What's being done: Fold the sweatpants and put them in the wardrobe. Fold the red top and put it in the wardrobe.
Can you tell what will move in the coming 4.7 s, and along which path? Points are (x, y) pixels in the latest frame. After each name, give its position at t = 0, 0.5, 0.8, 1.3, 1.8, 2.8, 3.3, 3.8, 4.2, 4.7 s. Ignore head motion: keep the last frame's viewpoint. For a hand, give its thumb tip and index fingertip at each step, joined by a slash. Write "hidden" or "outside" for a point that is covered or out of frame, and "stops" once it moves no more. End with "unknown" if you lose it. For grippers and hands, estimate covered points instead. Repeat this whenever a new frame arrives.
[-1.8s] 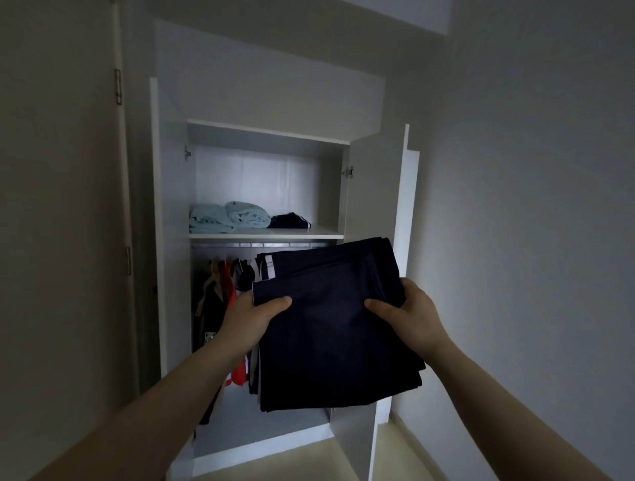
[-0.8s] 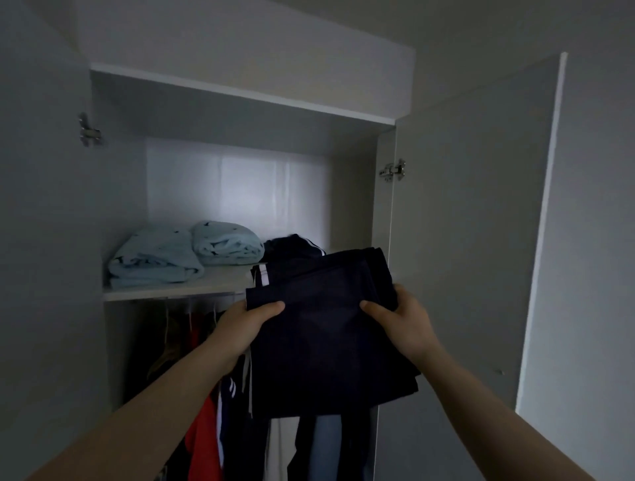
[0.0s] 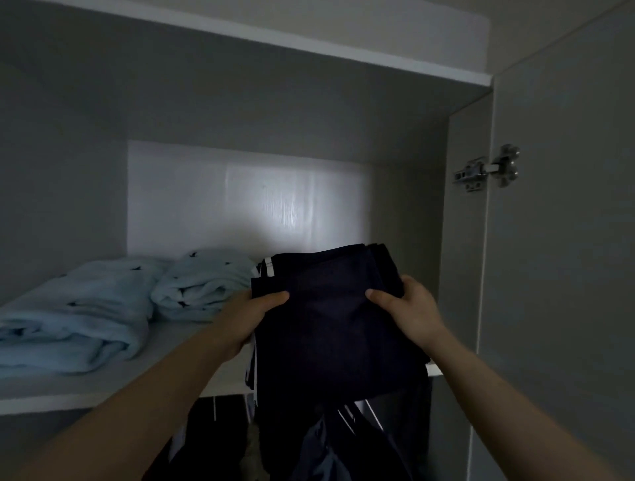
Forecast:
folded navy sweatpants: (335, 327) (320, 276) (314, 258) (306, 284) (305, 281) (305, 281) hidden hidden hidden hidden
left hand: (292, 295)/(291, 289) (293, 265)/(295, 258) (287, 250)/(286, 251) (279, 273)/(278, 278) (276, 254)/(263, 256) (451, 297)/(445, 278) outside unknown
right hand: (368, 288)/(379, 284) (348, 255)/(353, 255) (335, 241)/(339, 242) (321, 271)/(330, 276) (324, 259)/(334, 254) (521, 293)/(535, 278) unknown

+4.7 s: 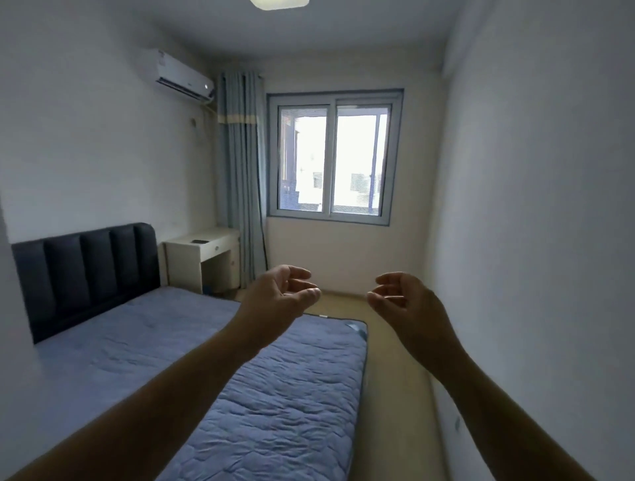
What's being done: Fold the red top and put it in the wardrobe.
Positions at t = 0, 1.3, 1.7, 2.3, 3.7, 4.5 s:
left hand: (316, 291)/(313, 276) (346, 247)/(342, 244) (335, 254)/(333, 251) (315, 270)/(311, 271) (273, 357)/(270, 357) (265, 367)/(262, 368)
right hand: (364, 293)/(376, 278) (361, 245)/(363, 241) (348, 249)/(348, 246) (325, 260)/(324, 259) (272, 342)/(268, 342) (256, 346)/(255, 348)

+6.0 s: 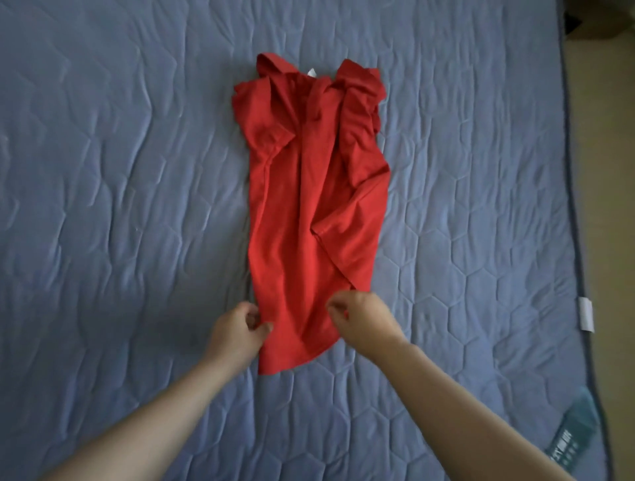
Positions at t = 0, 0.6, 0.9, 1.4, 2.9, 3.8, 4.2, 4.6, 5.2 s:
red polo shirt: (310, 203) (306, 205) (302, 217) (303, 255) (306, 274) (334, 201) hidden hidden hidden
left hand: (271, 324)/(260, 313) (270, 237)/(257, 240) (260, 269)/(248, 271) (247, 319)/(226, 305) (256, 186)/(236, 179) (228, 15)/(184, 3) unknown
right hand: (332, 306)/(328, 308) (341, 234)/(353, 210) (344, 280)/(351, 258) (356, 320)/(370, 312) (356, 195)/(374, 188) (579, 7)/(581, 30) unknown

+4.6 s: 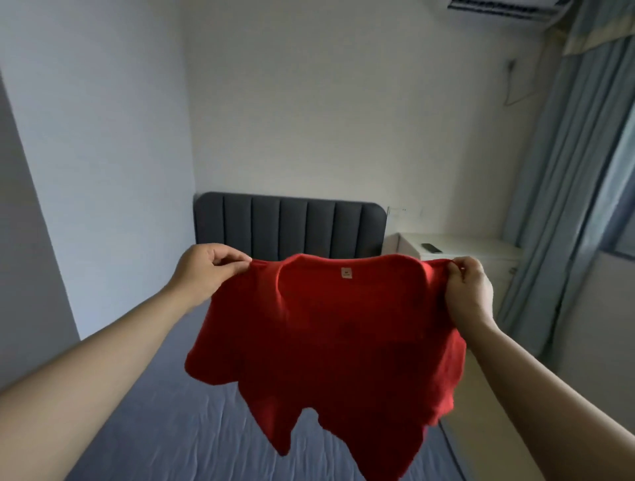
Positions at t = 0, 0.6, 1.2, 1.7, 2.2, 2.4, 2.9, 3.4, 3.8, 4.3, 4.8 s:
red polo shirt: (337, 347) (339, 419) outside outside outside outside outside outside outside outside outside
left hand: (250, 266)/(253, 260) (253, 283)/(260, 291) (191, 358)/(194, 364) (125, 428)/(129, 442) (264, 419)/(259, 427) (272, 435)/(269, 438) outside outside outside outside outside
right hand: (452, 264)/(448, 265) (452, 291)/(450, 306) (433, 359)/(432, 375) (475, 448)/(477, 471) (404, 427)/(410, 438) (393, 446)/(390, 442) outside outside outside outside outside

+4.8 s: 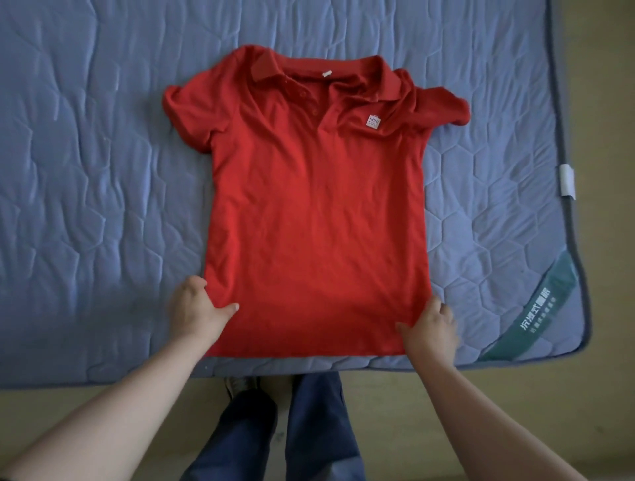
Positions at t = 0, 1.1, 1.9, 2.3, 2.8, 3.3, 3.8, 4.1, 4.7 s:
red polo shirt: (317, 210) (346, 200) (346, 190) (342, 196) (353, 192) (344, 206) (351, 185) (330, 197) (308, 216)
left hand: (238, 306)/(204, 287) (381, 94)/(383, 49) (379, 76)/(367, 41) (394, 89)/(386, 76) (410, 142)/(394, 119) (413, 147)/(415, 130) (377, 102)/(379, 100) (341, 104)/(344, 104) (206, 119)/(186, 106)
right hand: (397, 325)/(432, 298) (447, 103)/(447, 100) (469, 104)/(473, 105) (457, 147)/(468, 145) (477, 82)/(481, 92) (455, 112)/(453, 132) (417, 149)/(407, 124) (388, 172)/(384, 143) (299, 144)/(293, 133)

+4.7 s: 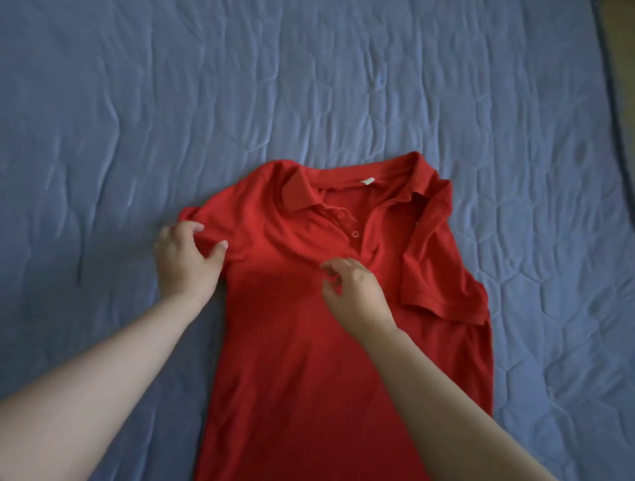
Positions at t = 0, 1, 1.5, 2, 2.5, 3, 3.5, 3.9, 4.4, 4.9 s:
red polo shirt: (332, 352) (308, 357) (340, 345) (351, 338) (349, 337) (354, 392) (350, 446) (349, 439) (348, 436) (345, 434)
left hand: (220, 245)/(199, 230) (195, 206)/(192, 216) (278, 222)/(272, 210) (295, 196)/(268, 172) (279, 176)/(269, 188) (279, 234)/(278, 259) outside/(249, 464) (269, 480)/(230, 447) (234, 440)/(228, 437) (252, 480)/(224, 455)
right hand: (327, 282)/(320, 265) (289, 275)/(288, 255) (392, 268)/(389, 251) (432, 222)/(445, 175) (436, 207)/(439, 194) (437, 294)/(447, 277) outside/(454, 473) (439, 454)/(446, 456) outside outside

